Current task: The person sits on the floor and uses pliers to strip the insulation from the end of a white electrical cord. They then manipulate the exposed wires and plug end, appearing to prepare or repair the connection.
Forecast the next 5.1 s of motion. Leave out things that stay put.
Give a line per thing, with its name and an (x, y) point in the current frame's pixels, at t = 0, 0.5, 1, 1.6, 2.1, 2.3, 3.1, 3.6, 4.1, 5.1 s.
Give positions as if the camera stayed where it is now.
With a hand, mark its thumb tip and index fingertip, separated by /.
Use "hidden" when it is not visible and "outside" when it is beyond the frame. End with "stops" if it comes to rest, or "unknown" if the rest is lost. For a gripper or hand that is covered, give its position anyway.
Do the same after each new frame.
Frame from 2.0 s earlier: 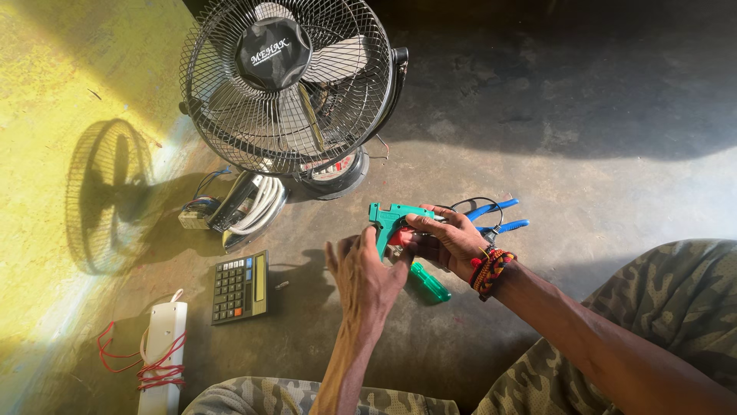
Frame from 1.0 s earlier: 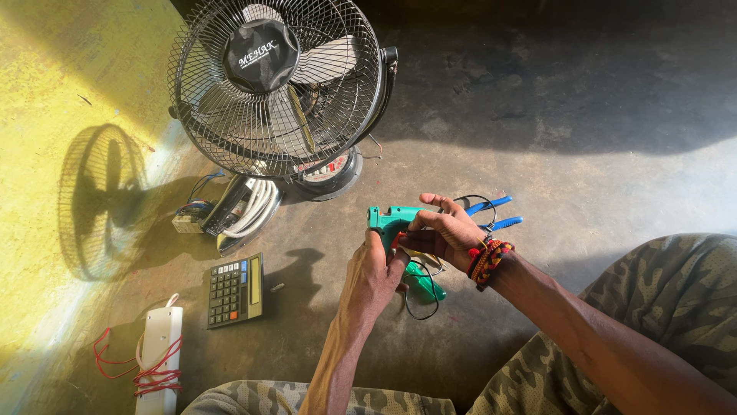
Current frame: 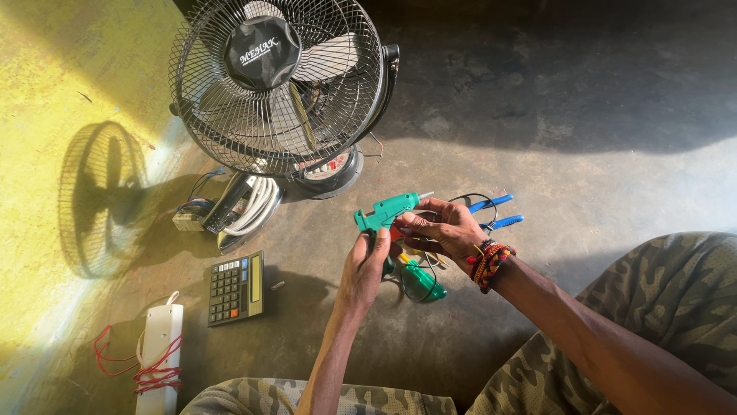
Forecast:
green glue gun with black cord: (386, 214) (387, 214) (387, 215) (389, 215) (390, 217) (384, 228) (387, 220) (371, 219) (372, 221) (363, 218)
left hand: (384, 228)/(393, 234) (383, 230)/(389, 241) (385, 231)/(387, 246) (386, 235)/(374, 236) (380, 254)/(377, 234) (380, 247)/(368, 217) (393, 226)/(378, 205) (353, 221)/(355, 202) (347, 220)/(346, 211) (335, 216)/(335, 206)
right hand: (409, 218)/(408, 212) (410, 218)/(408, 211) (411, 218)/(409, 210) (407, 224)/(399, 208) (385, 255)/(391, 225) (387, 249)/(394, 221) (393, 252)/(403, 222) (389, 240)/(395, 217) (393, 241)/(395, 219) (390, 254)/(387, 242)

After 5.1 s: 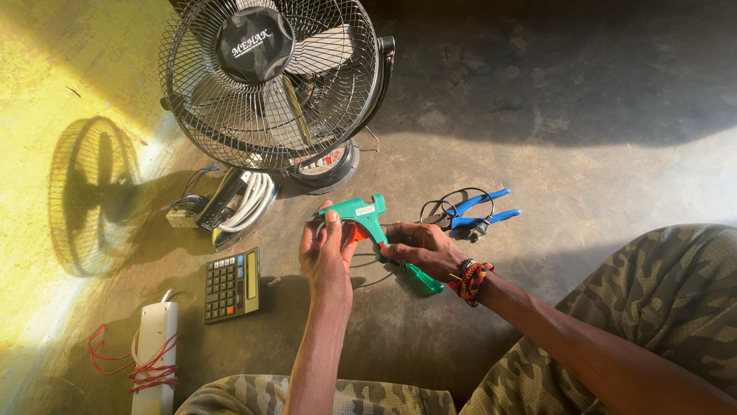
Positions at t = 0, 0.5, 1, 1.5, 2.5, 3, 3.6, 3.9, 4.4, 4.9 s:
green glue gun with black cord: (359, 214) (359, 214) (361, 213) (359, 214) (361, 217) (353, 206) (291, 206) (287, 207) (322, 206) (343, 204)
left hand: (331, 213)/(331, 202) (329, 212)/(328, 200) (332, 213)/(331, 202) (329, 213)/(328, 201) (332, 218)/(330, 207) (370, 227)/(371, 226) (301, 219)/(304, 211) (276, 220)/(291, 216) (317, 218)/(333, 220) (334, 218)/(348, 220)
right hand: (387, 251)/(383, 238) (385, 252)/(376, 234) (388, 244)/(382, 234) (387, 253)/(382, 235) (388, 253)/(382, 237) (383, 255)/(374, 225) (397, 229)/(391, 220) (450, 141)/(451, 140) (395, 247)/(380, 225) (410, 232)/(423, 226)

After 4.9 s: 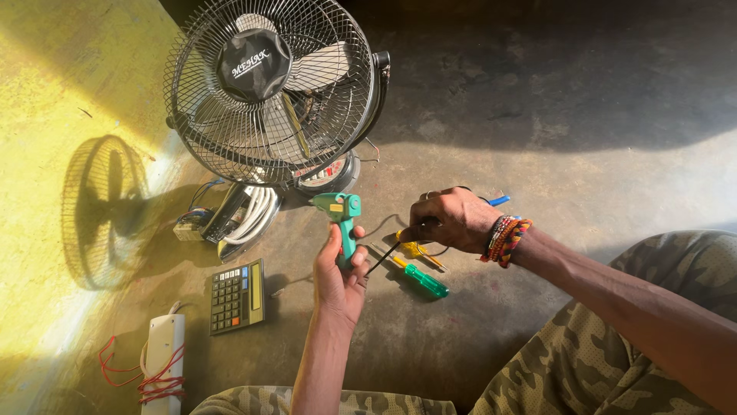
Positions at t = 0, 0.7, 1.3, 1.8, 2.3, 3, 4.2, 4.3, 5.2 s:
green glue gun with black cord: (341, 212) (367, 231) (336, 225) (361, 216) (222, 245) (368, 207) (328, 219) (314, 219) (351, 215)
left hand: (332, 226)/(347, 227) (368, 255)/(367, 263) (345, 229)/(351, 238) (388, 223)/(388, 221) (248, 230)/(247, 233) (396, 211)/(400, 218) (365, 209)/(366, 206) (346, 212)/(346, 208) (395, 223)/(402, 226)
right hand: (407, 238)/(420, 231) (437, 162)/(449, 167) (429, 172)/(422, 186) (397, 250)/(403, 250) (418, 176)/(438, 197) (410, 192)/(413, 217) (402, 240)/(403, 239) (408, 234)/(405, 233) (409, 212)/(412, 206)

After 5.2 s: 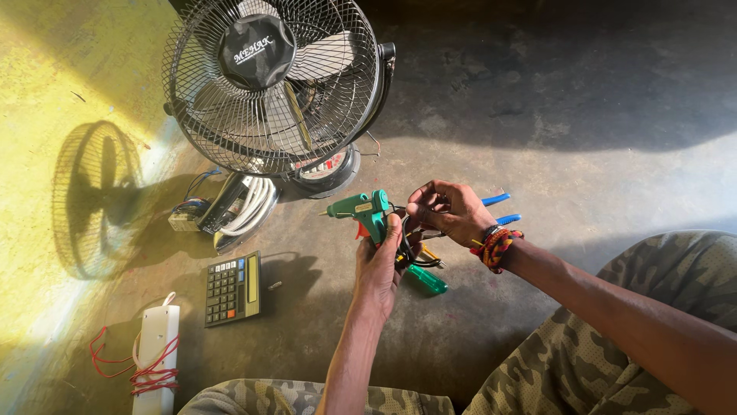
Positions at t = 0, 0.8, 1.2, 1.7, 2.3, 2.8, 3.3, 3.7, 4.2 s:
green glue gun with black cord: (364, 210) (358, 221) (266, 239) (238, 250) (184, 274) stops
black clothes iron with white cord: (238, 209) (238, 209) (238, 209) (238, 209) (310, 192) (297, 218) (306, 234) (388, 258) (390, 261)
blue-handled pliers: (495, 210) (495, 210) (495, 210) (495, 210) (495, 210) (495, 210) (495, 210) (440, 208) (465, 245)
green-handled screwdriver: (424, 279) (424, 279) (424, 279) (424, 279) (424, 279) (424, 279) (424, 285) (434, 264) (442, 240)
yellow-handled screwdriver: (426, 252) (426, 252) (426, 252) (426, 252) (426, 252) (426, 252) (407, 244) (435, 198) (453, 189)
black calculator: (233, 289) (233, 289) (233, 289) (283, 278) (231, 311) stops
left hand: (397, 221)/(403, 225) (397, 242)/(397, 235) (310, 249)/(308, 238) (273, 265)/(261, 257) (303, 219)/(274, 191) (330, 240)/(308, 208) (323, 243)/(331, 220) (404, 248)/(394, 228) (340, 278)/(336, 286)
right hand: (411, 210)/(414, 204) (410, 222)/(398, 197) (398, 242)/(385, 221) (319, 292)/(320, 261) (368, 294)/(366, 265) (410, 287)/(405, 261) (419, 277)/(408, 252) (438, 235)/(420, 216) (440, 239)/(419, 219)

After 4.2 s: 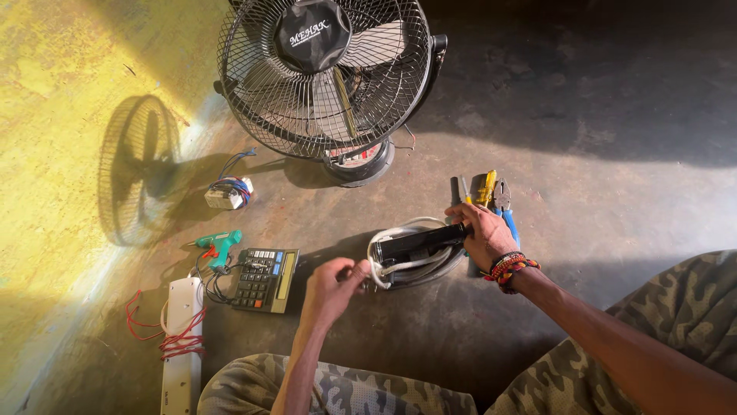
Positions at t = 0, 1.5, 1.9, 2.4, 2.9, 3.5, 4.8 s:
black clothes iron with white cord: (419, 250) (423, 243) (418, 250) (440, 238) (432, 243) (417, 247) (416, 228)
left hand: (369, 263)/(361, 271) (385, 271)/(371, 245) (380, 267)/(379, 249) (443, 216)/(422, 185) (435, 204)/(422, 183) (323, 224)/(289, 216) (336, 266)/(338, 245)
right hand: (470, 232)/(449, 211) (416, 258)/(416, 251) (469, 196)/(461, 194) (449, 197)/(443, 195) (442, 207)/(440, 203) (445, 235)/(473, 237) (443, 210)/(450, 185)

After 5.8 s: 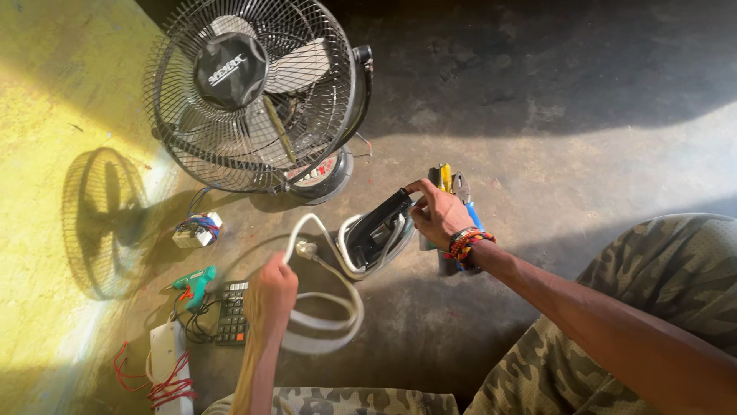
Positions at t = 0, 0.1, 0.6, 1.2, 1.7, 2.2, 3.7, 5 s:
black clothes iron with white cord: (378, 234) (378, 235) (375, 234) (380, 236) (375, 223) (377, 212) (379, 198) (378, 196)
left hand: (287, 264)/(287, 251) (289, 286)/(273, 257) (385, 285)/(343, 258) (326, 215)/(324, 211) (314, 266)/(306, 260) (386, 270)/(375, 259) (374, 245)/(369, 245) (362, 207)/(376, 228)
right hand: (413, 210)/(409, 189) (406, 213)/(409, 191) (398, 237)/(405, 227) (410, 198)/(401, 194) (380, 245)/(360, 209) (382, 248)/(378, 253) (407, 222)/(394, 192) (430, 158)/(426, 157)

